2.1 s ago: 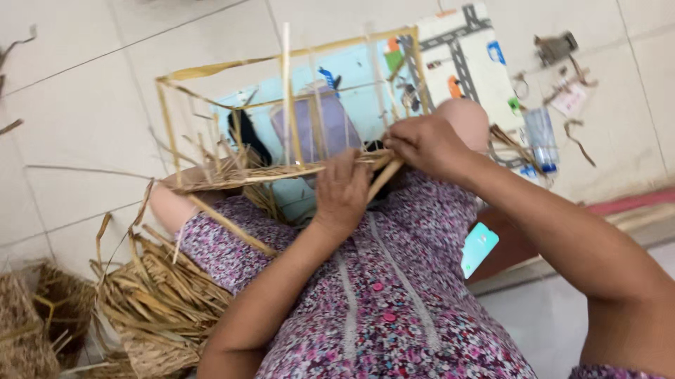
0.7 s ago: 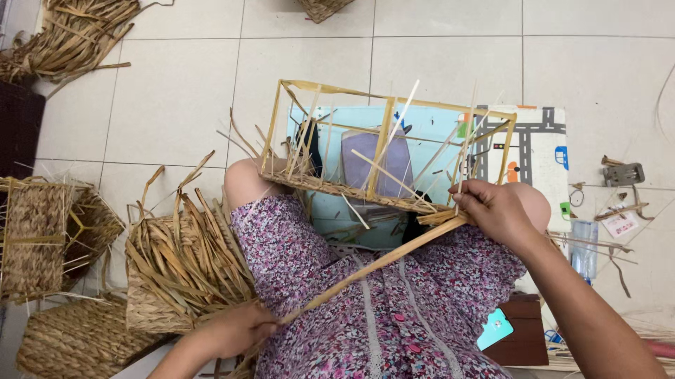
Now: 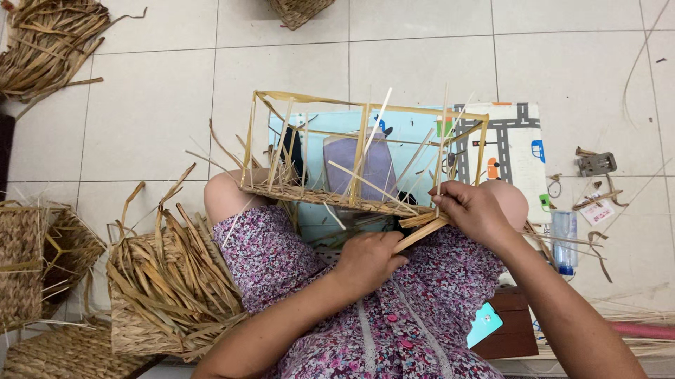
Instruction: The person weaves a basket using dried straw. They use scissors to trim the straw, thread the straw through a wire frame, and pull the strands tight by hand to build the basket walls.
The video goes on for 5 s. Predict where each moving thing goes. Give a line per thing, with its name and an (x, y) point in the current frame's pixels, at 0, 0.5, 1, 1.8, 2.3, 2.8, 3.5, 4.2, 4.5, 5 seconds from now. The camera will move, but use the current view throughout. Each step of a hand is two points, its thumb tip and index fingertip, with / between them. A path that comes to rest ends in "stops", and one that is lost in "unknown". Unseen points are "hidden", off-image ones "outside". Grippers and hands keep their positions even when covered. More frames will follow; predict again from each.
long dried straw strand: (417, 236) (312, 231) (316, 241) (323, 237) (342, 226) (334, 236) (338, 236) (338, 236) (338, 234) (333, 238)
smartphone: (484, 324) (484, 324) (484, 324) (484, 324) (484, 324) (484, 315) (494, 315) (506, 327) stops
left hand: (407, 259)/(399, 247) (387, 213)/(388, 209) (390, 226)/(389, 216) (415, 230)/(412, 194) (398, 219)/(395, 192) (388, 228)/(387, 202) (392, 230)/(392, 204) (394, 231)/(394, 206) (392, 229)/(395, 209) (395, 227)/(401, 214)
right hand: (438, 200)/(435, 195) (437, 209)/(442, 202) (422, 226)/(424, 217) (429, 223)/(427, 213) (569, 294)/(578, 298) (474, 318)/(478, 321) (469, 313)/(472, 319) (511, 279)/(517, 287) (570, 246)/(582, 249) (420, 234)/(425, 212)

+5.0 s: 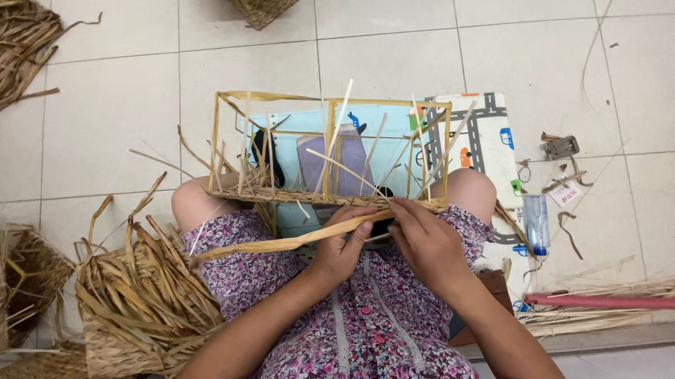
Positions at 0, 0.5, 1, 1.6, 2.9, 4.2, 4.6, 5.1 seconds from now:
wire basket frame with partly woven straw wall: (330, 153) (330, 150) (330, 147) (333, 150) (340, 140) (335, 148) stops
long dried straw strand: (306, 238) (306, 237) (304, 215) (304, 220) (336, 249) (312, 264) (298, 272) (300, 269)
long dried straw strand: hidden hidden hidden hidden hidden (88, 242) (295, 177) (333, 235)
left hand: (367, 222)/(373, 209) (369, 221)/(373, 208) (388, 226)/(390, 218) (380, 240)/(388, 240) (184, 269)/(186, 266) (141, 258)/(137, 249) (269, 292)/(279, 280) (194, 274)/(208, 263)
right hand: (392, 228)/(394, 205) (398, 215)/(405, 192) (401, 201)/(406, 196) (405, 205)/(406, 197) (431, 194)/(434, 190) (363, 240)/(354, 233) (332, 271)/(328, 263) (440, 214)/(440, 213)

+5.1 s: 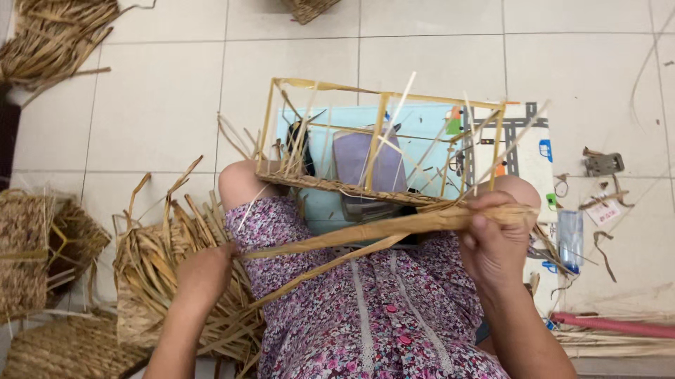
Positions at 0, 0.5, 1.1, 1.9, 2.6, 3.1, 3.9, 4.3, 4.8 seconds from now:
wire basket frame with partly woven straw wall: (378, 145) (378, 145) (356, 145) (352, 146) (356, 144) (354, 143) (352, 144) stops
long dried straw strand: (332, 263) (302, 231) (316, 235) (332, 231) (308, 235) (385, 247) (378, 257) (368, 267) (298, 276)
long dried straw strand: (364, 232) (412, 227) (322, 229) (327, 228) (314, 231) (328, 226) (328, 251) (336, 263) (301, 221)
left hand: (222, 261)/(235, 251) (405, 237)/(407, 227) (430, 203)/(430, 202) (411, 249)/(405, 211) (398, 200)/(395, 200) (415, 203)/(413, 211) (419, 206)/(421, 191) (418, 208)/(423, 180) (403, 264)/(430, 240)
right hand: (480, 219)/(480, 217) (429, 231)/(428, 225) (445, 210)/(445, 202) (437, 190)/(439, 192) (414, 204)/(419, 199) (424, 207)/(425, 202) (428, 217)/(427, 206) (430, 222)/(432, 214) (408, 200)/(412, 198)

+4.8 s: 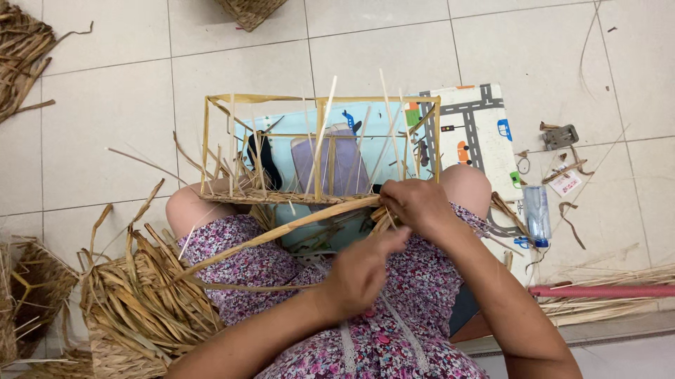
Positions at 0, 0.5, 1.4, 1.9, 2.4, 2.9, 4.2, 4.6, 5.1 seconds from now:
wire basket frame with partly woven straw wall: (321, 151) (325, 151) (328, 154) (330, 153) (328, 149) (331, 152) (337, 160) stops
long dried straw strand: (280, 286) (364, 250) (275, 231) (348, 247) (313, 249) (354, 222) (255, 253) (243, 252) (240, 251)
long dried straw strand: (280, 231) (274, 237) (267, 234) (295, 251) (270, 225) (261, 232) (309, 242) (321, 295) (245, 237)
left hand: (380, 265)/(404, 240) (360, 218)/(366, 203) (349, 216)/(348, 208) (371, 226)/(373, 214) (370, 246)/(383, 240) (339, 216)/(343, 207) (348, 204)/(356, 192) (341, 237)/(342, 231) (324, 222)/(320, 202)
right hand: (383, 200)/(388, 197) (391, 193)/(387, 186) (374, 207)/(379, 199) (387, 209)/(386, 202) (371, 198)/(376, 194) (373, 192)/(370, 186) (371, 214)/(373, 208) (375, 213)/(370, 203) (364, 214)/(358, 205)

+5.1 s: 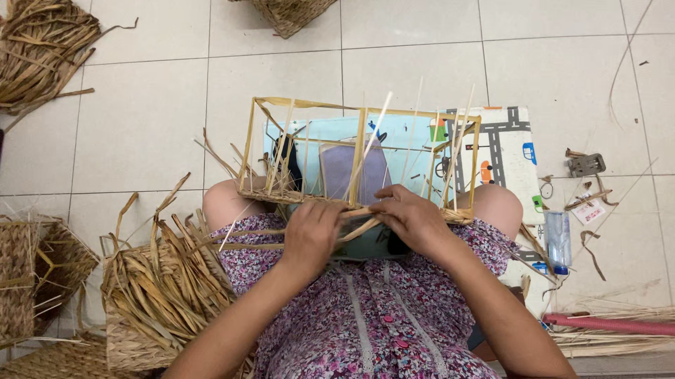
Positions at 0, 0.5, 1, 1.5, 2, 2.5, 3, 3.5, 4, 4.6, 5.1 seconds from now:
wire basket frame with partly woven straw wall: (359, 161) (356, 165) (360, 164) (360, 163) (359, 162) (363, 166) (366, 166) (371, 163) (393, 172) (390, 171) (385, 168)
long dried straw strand: (258, 246) (261, 245) (255, 228) (249, 244) (243, 260) (264, 254) (254, 236) (249, 211) (318, 211) (355, 229) (285, 271)
long dried straw strand: (264, 233) (266, 234) (261, 214) (302, 252) (263, 213) (271, 211) (259, 210) (254, 176) (259, 201) (359, 174) (367, 211)
left hand: (341, 223)/(338, 204) (346, 235)/(349, 225) (340, 211)/(338, 208) (367, 218)/(365, 209) (339, 224)/(334, 205) (343, 232)/(345, 221) (330, 210)/(330, 209) (315, 223)/(316, 214) (379, 235)/(386, 222) (380, 181)/(379, 160) (363, 242)/(361, 239)
right hand: (381, 218)/(375, 208) (379, 203)/(375, 197) (362, 215)/(366, 207) (380, 223)/(376, 213) (366, 217)/(360, 207) (371, 202)/(368, 198) (354, 213)/(358, 206) (364, 203)/(368, 200) (391, 217)/(393, 213) (391, 196)/(392, 196) (391, 198)/(390, 191)

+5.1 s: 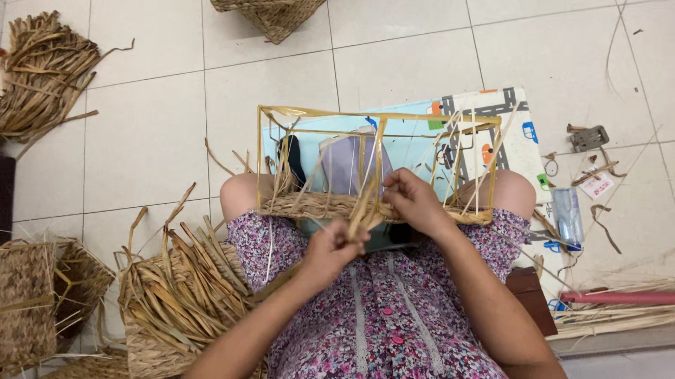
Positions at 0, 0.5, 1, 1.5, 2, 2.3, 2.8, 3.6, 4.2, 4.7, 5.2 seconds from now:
long dried straw strand: (285, 276) (320, 251) (258, 257) (295, 230) (303, 247) (314, 288) (281, 222) (260, 226) (245, 223) (315, 227) (329, 287)
long dried straw strand: (361, 211) (277, 239) (252, 240) (233, 244) (328, 278) (251, 260) (292, 291) (342, 260) (231, 257) hidden hidden
left hand: (359, 242)/(357, 239) (229, 246)/(235, 242) (330, 236)/(336, 222) (338, 276)/(345, 266) (361, 214)/(367, 208) (361, 218)/(357, 197) (350, 280)/(356, 269) (324, 236)/(324, 225) (316, 215)/(315, 208) (300, 234)/(289, 240) (350, 214)/(357, 187)
right hand: (385, 195)/(384, 188) (383, 193)/(385, 189) (379, 197)/(381, 193) (364, 217)/(367, 210) (369, 221)/(371, 213) (373, 235)/(370, 226) (358, 219)/(362, 212) (355, 206)/(352, 201) (358, 205)/(374, 197) (346, 216)/(347, 209) (362, 237)/(358, 227)

